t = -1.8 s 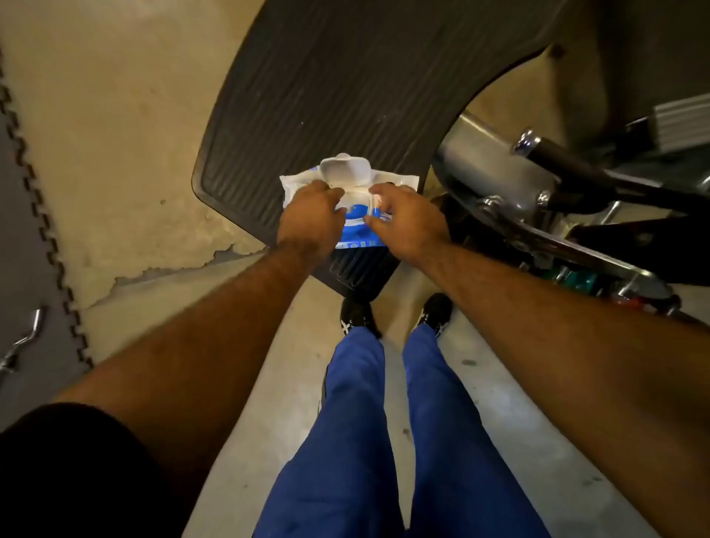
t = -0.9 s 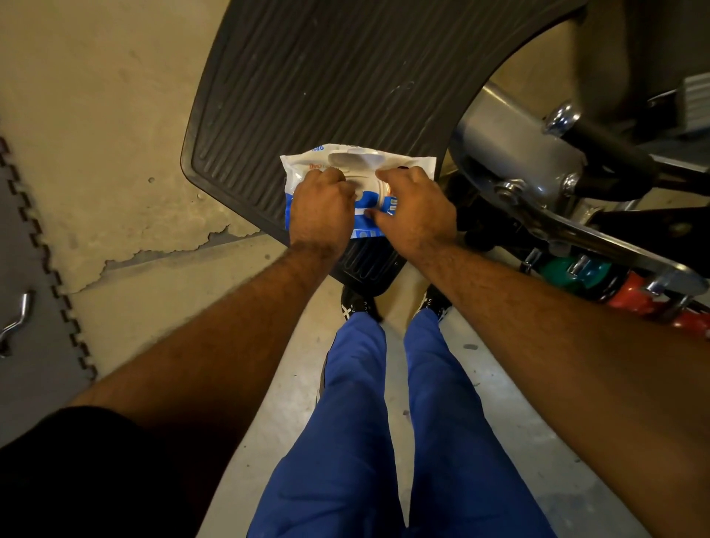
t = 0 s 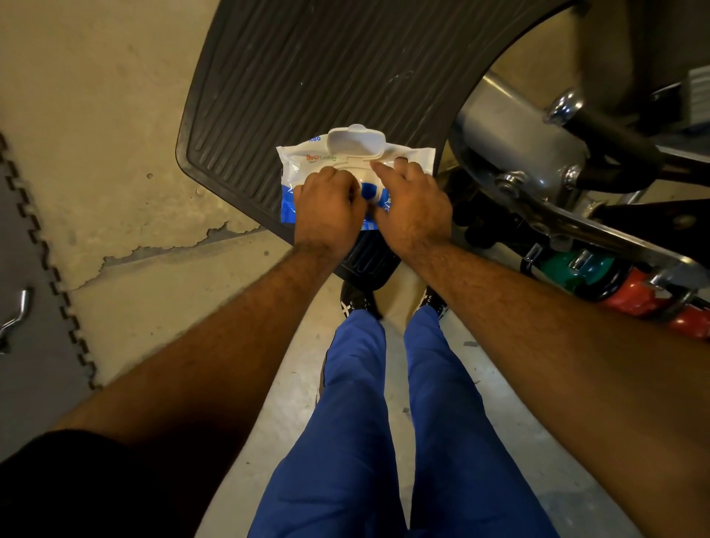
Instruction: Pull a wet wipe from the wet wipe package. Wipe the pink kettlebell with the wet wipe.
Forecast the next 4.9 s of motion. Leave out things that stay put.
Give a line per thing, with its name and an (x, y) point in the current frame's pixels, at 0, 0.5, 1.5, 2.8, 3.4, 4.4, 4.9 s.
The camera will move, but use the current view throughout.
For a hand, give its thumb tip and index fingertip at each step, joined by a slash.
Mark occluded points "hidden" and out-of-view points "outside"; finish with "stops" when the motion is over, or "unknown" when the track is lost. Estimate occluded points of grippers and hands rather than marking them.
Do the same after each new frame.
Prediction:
white wet wipe: hidden hidden hidden (322, 180) (381, 274) outside hidden
left hand: (358, 187)/(353, 192) (355, 183)/(354, 192) (355, 183)/(354, 191) (296, 146)/(309, 172) (342, 190)/(335, 219) unknown
right hand: (368, 198)/(380, 153) (364, 196)/(380, 155) (367, 199)/(382, 156) (333, 214)/(357, 164) (438, 259)/(426, 264) outside unknown

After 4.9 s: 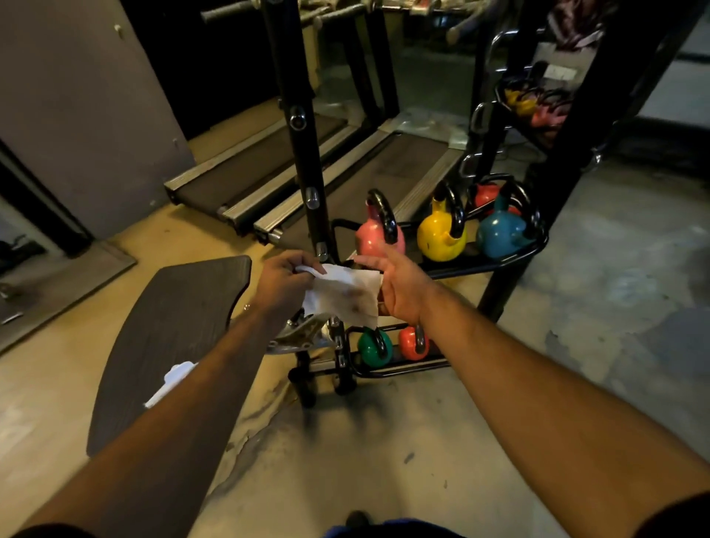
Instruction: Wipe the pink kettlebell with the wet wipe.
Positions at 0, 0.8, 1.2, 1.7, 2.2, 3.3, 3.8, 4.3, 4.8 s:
white wet wipe: (343, 294) (427, 241) (434, 230) (430, 221) (415, 200) (388, 184) (376, 186) stops
left hand: (311, 281)/(325, 276) (417, 234)/(418, 228) (426, 214)/(418, 207) (413, 213)/(416, 204) (411, 199)/(412, 202) (378, 206)/(380, 204) (375, 229)/(381, 223) stops
right hand: (371, 250)/(351, 265) (444, 234)/(436, 221) (446, 231)/(441, 232) (438, 221)/(432, 215) (419, 202)/(413, 195) (395, 190)/(387, 179) (384, 190)/(377, 183) (380, 193)/(373, 187) (381, 189)/(371, 185)

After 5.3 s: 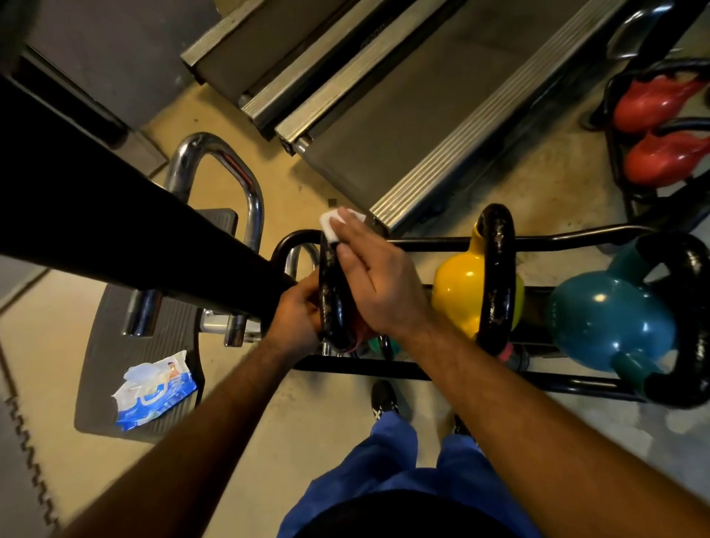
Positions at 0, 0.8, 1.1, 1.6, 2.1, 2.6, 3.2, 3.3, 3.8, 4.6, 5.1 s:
white wet wipe: (336, 223) (330, 238) (326, 246) (321, 298) (333, 286) (332, 329) (337, 341) (335, 340) (324, 326) (324, 324) (310, 312)
left hand: (348, 299)/(348, 281) (332, 292)/(345, 280) (330, 278)/(346, 281) (327, 285)/(343, 286) (327, 281)/(346, 285) (327, 286)/(346, 298) (333, 295)/(350, 290) (333, 291)/(352, 283) (333, 283)/(344, 275) (340, 302)/(340, 263) (343, 309)/(340, 267)
right hand: (343, 243)/(338, 209) (338, 266)/(324, 240) (335, 277)/(324, 240) (333, 336)/(315, 295) (348, 322)/(332, 282) (359, 364)/(330, 331) (371, 377)/(334, 348) (369, 370)/(335, 343) (352, 364)/(326, 326) (343, 362)/(332, 328) (322, 379)/(325, 319)

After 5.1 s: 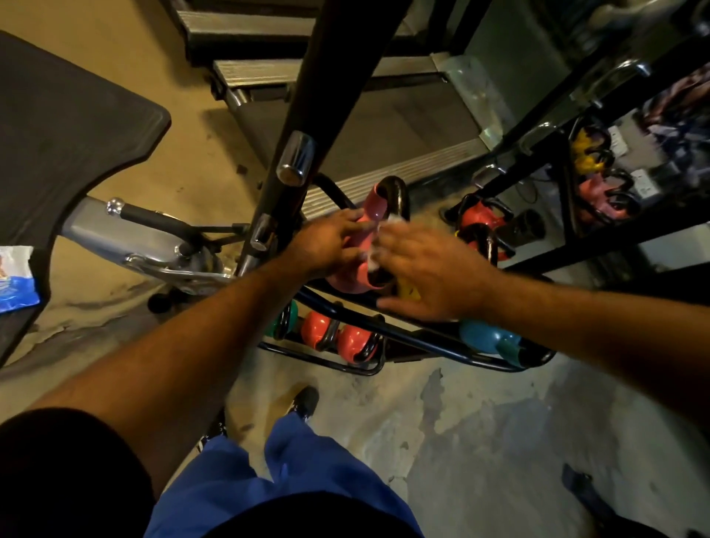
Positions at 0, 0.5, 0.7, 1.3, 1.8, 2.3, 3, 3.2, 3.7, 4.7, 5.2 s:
white wet wipe: (379, 240) (383, 190) (380, 190) (376, 200) (376, 194) (379, 187) (394, 191) (391, 207) (388, 215) (388, 235) (382, 257)
right hand: (379, 296)/(377, 252) (384, 240)/(382, 204) (384, 227)/(382, 191) (377, 213)/(375, 197) (378, 201)/(378, 197) (381, 204)/(378, 198) (396, 235)/(379, 219) (401, 239)/(384, 220) (407, 241)/(387, 224) (407, 274)/(381, 248) (393, 289)/(384, 280)

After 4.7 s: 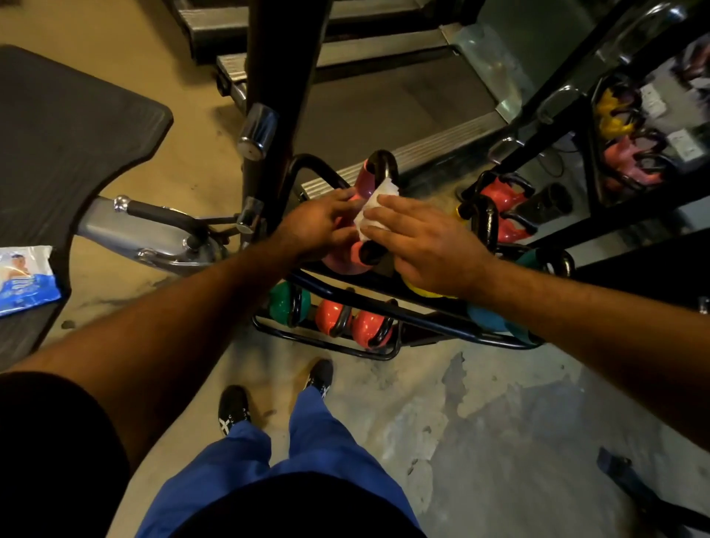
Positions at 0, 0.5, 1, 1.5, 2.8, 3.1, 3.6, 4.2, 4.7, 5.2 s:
white wet wipe: (374, 210) (369, 233) (409, 232) (406, 216) (369, 213) (373, 202) (380, 189) (370, 193) (370, 186) (369, 179)
right hand: (396, 249)/(367, 224) (382, 265)/(373, 257) (430, 244)/(423, 222) (408, 224)/(403, 208) (429, 159)/(366, 206) (416, 142)/(365, 196) (442, 126)/(389, 181) (417, 143)/(370, 187) (412, 157)/(372, 182) (409, 127)/(368, 171)

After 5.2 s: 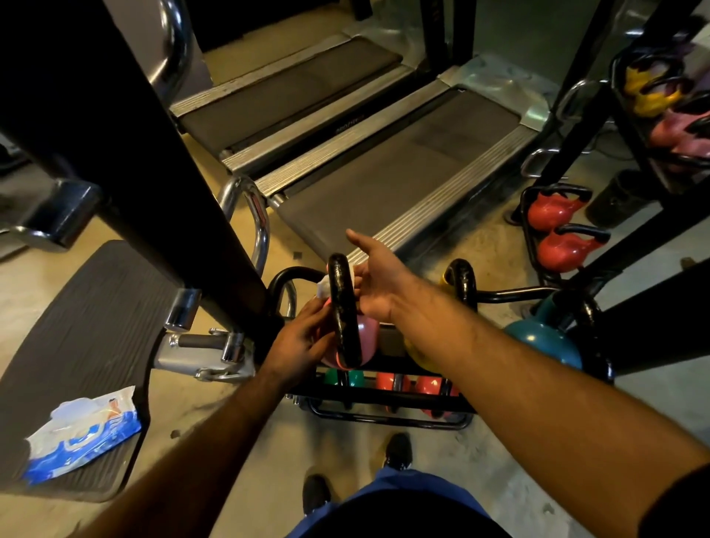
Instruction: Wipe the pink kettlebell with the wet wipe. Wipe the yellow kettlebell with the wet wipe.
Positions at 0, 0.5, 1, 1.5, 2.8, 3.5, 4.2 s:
white wet wipe: (325, 287) (328, 294) (332, 327) (334, 343) (381, 305) (443, 342) (461, 311)
left hand: (337, 334)/(338, 298) (339, 334)/(340, 302) (338, 332)/(338, 298) (335, 331)/(337, 297) (341, 335)/(341, 303) (370, 343)/(367, 318) (424, 313)/(423, 296)
right hand: (344, 234)/(327, 277) (340, 243)/(334, 280) (355, 273)/(327, 306) (364, 287)/(334, 318) (384, 312)/(377, 289) (457, 344)/(454, 319) (475, 314)/(454, 298)

